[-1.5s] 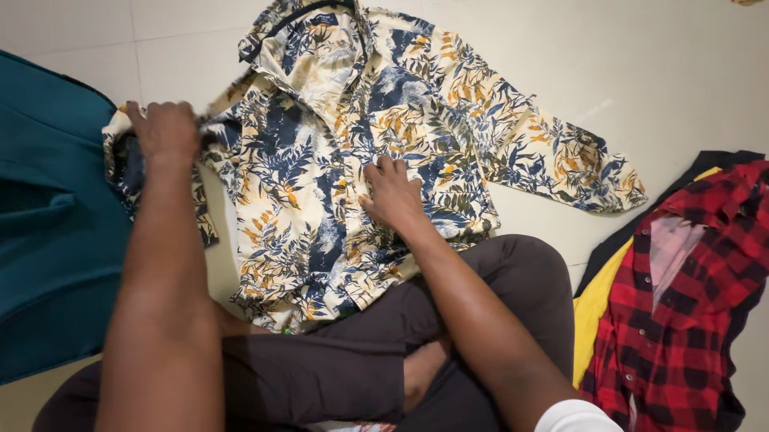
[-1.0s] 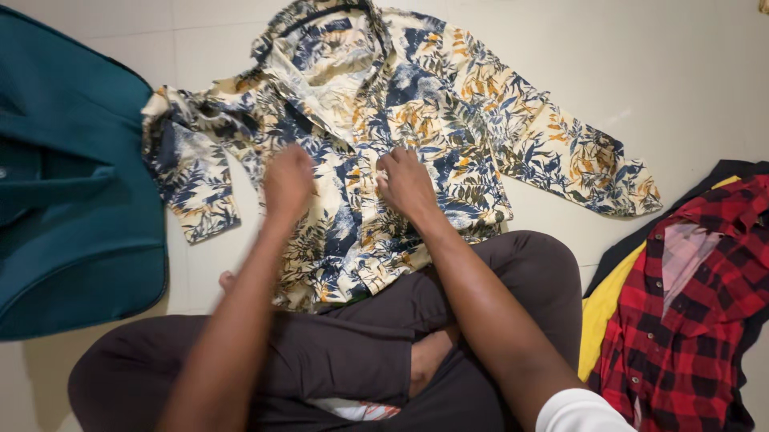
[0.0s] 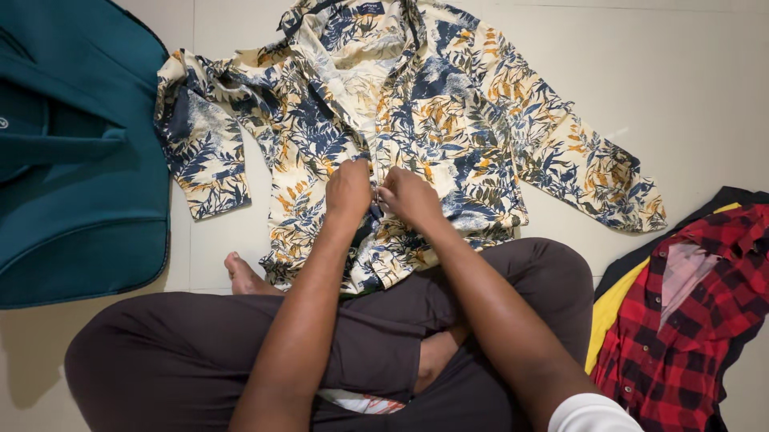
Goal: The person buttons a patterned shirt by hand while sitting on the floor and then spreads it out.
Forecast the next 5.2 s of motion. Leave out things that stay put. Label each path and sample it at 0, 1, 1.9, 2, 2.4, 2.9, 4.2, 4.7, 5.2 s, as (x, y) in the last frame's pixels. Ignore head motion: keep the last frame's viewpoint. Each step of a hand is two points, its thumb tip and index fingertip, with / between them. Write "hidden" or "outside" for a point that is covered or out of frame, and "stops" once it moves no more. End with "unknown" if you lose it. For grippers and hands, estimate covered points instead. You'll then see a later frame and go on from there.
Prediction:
left hand: (367, 183)/(362, 174) (378, 174)/(363, 167) (377, 168)/(374, 173) (376, 168)/(372, 170) (367, 162)/(359, 155) (378, 169)/(374, 163) stops
right hand: (380, 195)/(390, 190) (398, 171)/(389, 170) (382, 173)/(380, 172) (382, 177)/(380, 172) (396, 174)/(396, 156) (395, 166)/(403, 151) (387, 169)/(388, 169) stops

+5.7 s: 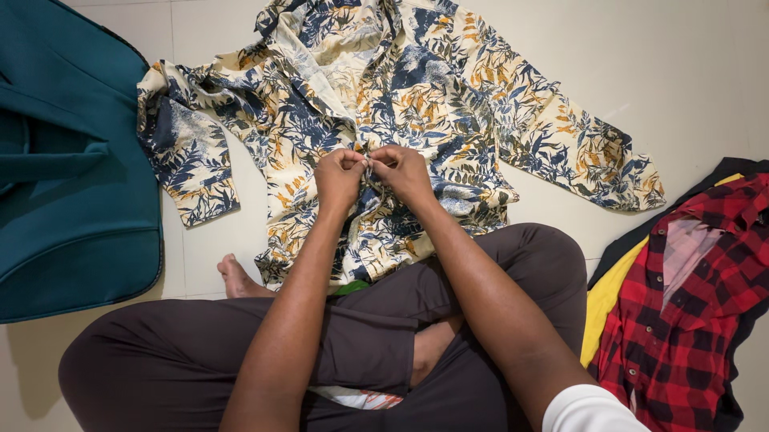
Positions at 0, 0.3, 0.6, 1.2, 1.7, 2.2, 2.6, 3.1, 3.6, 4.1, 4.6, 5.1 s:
left hand: (365, 161)/(363, 160) (365, 161)/(365, 159) (366, 155)/(364, 161) (364, 159)/(363, 161) (361, 159)/(359, 157) (362, 160)/(358, 158) (359, 164)/(356, 160) (351, 172)/(310, 137) (335, 149)/(322, 134) (340, 143)/(344, 126) (343, 134)/(344, 129) (362, 130)/(361, 115)
right hand: (372, 162)/(371, 158) (373, 164)/(370, 157) (370, 164)/(370, 158) (370, 168)/(371, 158) (369, 168)/(373, 161) (370, 169)/(373, 160) (370, 171)/(370, 160) (402, 177)/(430, 120) (400, 141)/(407, 137) (362, 152)/(364, 140) (389, 129)/(393, 116) (373, 142)/(371, 138)

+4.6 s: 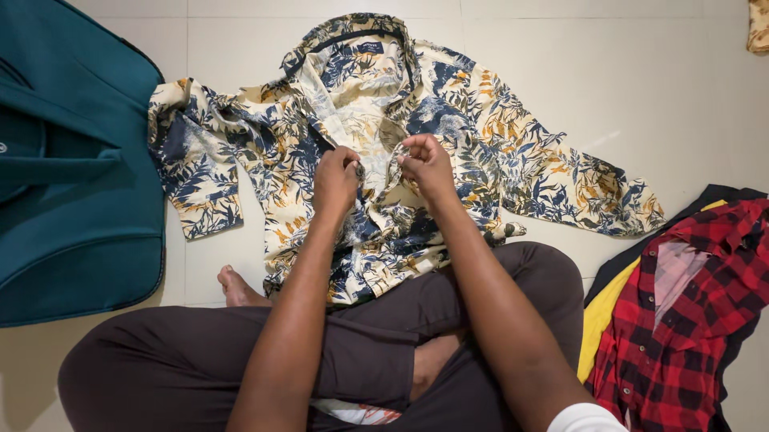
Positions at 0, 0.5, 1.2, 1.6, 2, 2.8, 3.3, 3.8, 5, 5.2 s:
left hand: (355, 163)/(355, 159) (374, 161)/(374, 146) (360, 174)/(349, 161) (372, 164)/(368, 160) (359, 160)/(348, 154) (359, 159)/(355, 146) (357, 154)/(354, 147) (366, 156)/(363, 147) stops
right hand: (399, 160)/(404, 148) (382, 172)/(381, 168) (369, 170)/(381, 172) (376, 155)/(372, 158) (396, 142)/(396, 126) (386, 159)/(396, 162) (391, 155)/(390, 139) (385, 156)/(384, 150) (380, 157)/(378, 155) (379, 157)/(377, 154)

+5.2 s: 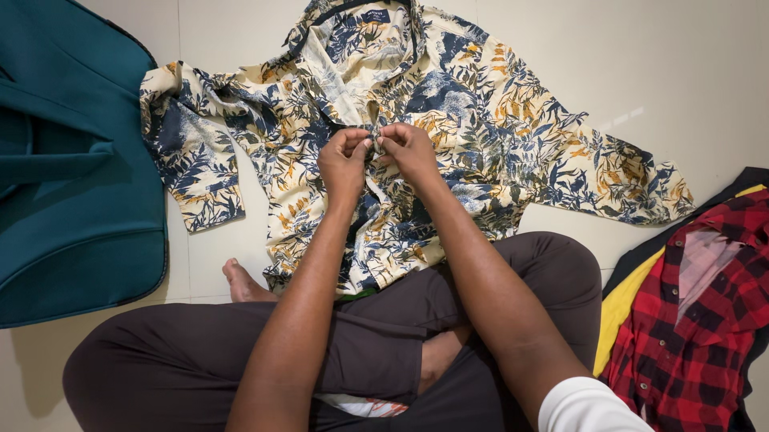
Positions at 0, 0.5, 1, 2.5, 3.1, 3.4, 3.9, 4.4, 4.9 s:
left hand: (368, 142)/(366, 134) (368, 142)/(368, 136) (368, 140)/(367, 135) (365, 140)/(365, 140) (364, 140)/(361, 138) (364, 141)/(360, 139) (360, 141)/(358, 140) (352, 144)/(320, 119) (359, 165)/(321, 127)
right hand: (380, 139)/(378, 136) (379, 140)/(380, 139) (377, 140)/(378, 137) (368, 150)/(373, 143) (370, 150)/(373, 143) (369, 151)/(373, 142) (368, 146)/(370, 139) (407, 132)/(434, 100) (401, 146)/(434, 106)

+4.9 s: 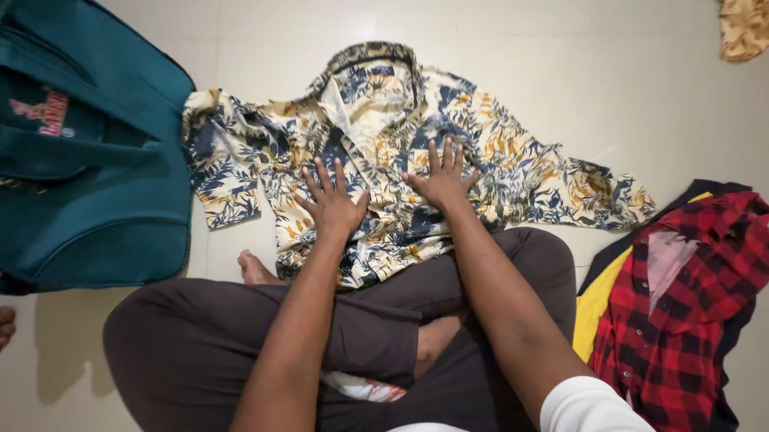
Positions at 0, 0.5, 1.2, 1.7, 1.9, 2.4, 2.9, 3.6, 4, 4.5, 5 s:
left hand: (367, 191)/(335, 160) (357, 219)/(334, 188) (362, 267)/(364, 227) (350, 182)/(345, 185) (359, 171)/(354, 176) (368, 175)/(358, 181) (361, 161)/(369, 169) (363, 167)/(355, 166) (370, 171)/(367, 162) (373, 171)/(369, 165) (374, 173)/(371, 167)
right hand: (404, 175)/(433, 142) (419, 184)/(431, 173) (400, 246)/(399, 238) (404, 174)/(409, 179) (375, 171)/(377, 163) (397, 161)/(395, 158) (377, 172)/(382, 173) (393, 159)/(389, 151) (384, 166)/(396, 151) (379, 167)/(379, 167) (380, 169)/(380, 170)

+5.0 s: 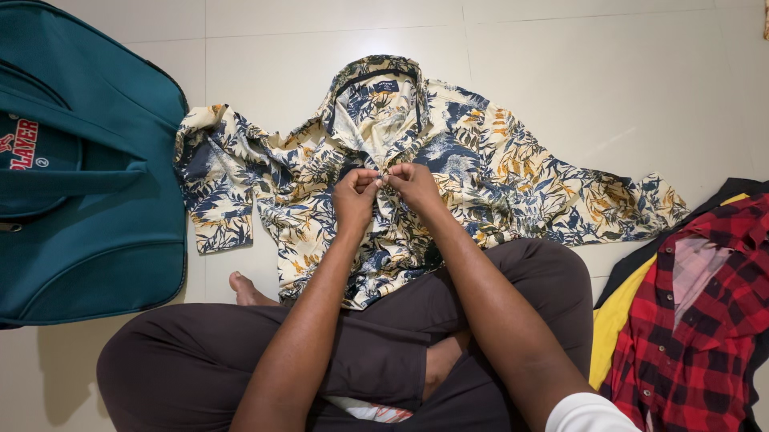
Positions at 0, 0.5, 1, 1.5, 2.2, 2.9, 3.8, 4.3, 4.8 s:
cream shirt with blue and orange leaf pattern: (384, 194) (385, 194) (384, 196) (383, 194) (384, 193) (384, 193) (383, 198) (387, 199) (383, 213)
left hand: (379, 183)/(376, 176) (380, 182)/(376, 178) (379, 182)/(377, 178) (378, 179)/(378, 179) (372, 179)/(371, 175) (373, 180)/(373, 175) (366, 186)/(356, 175) (367, 214)/(330, 176) (356, 177)/(342, 181)
right hand: (386, 177)/(386, 178) (384, 179)/(386, 177) (386, 180)/(385, 177) (380, 187)/(383, 180) (379, 186)/(382, 179) (378, 187)/(380, 180) (389, 192)/(393, 176) (409, 225)/(431, 165) (401, 184)/(405, 170)

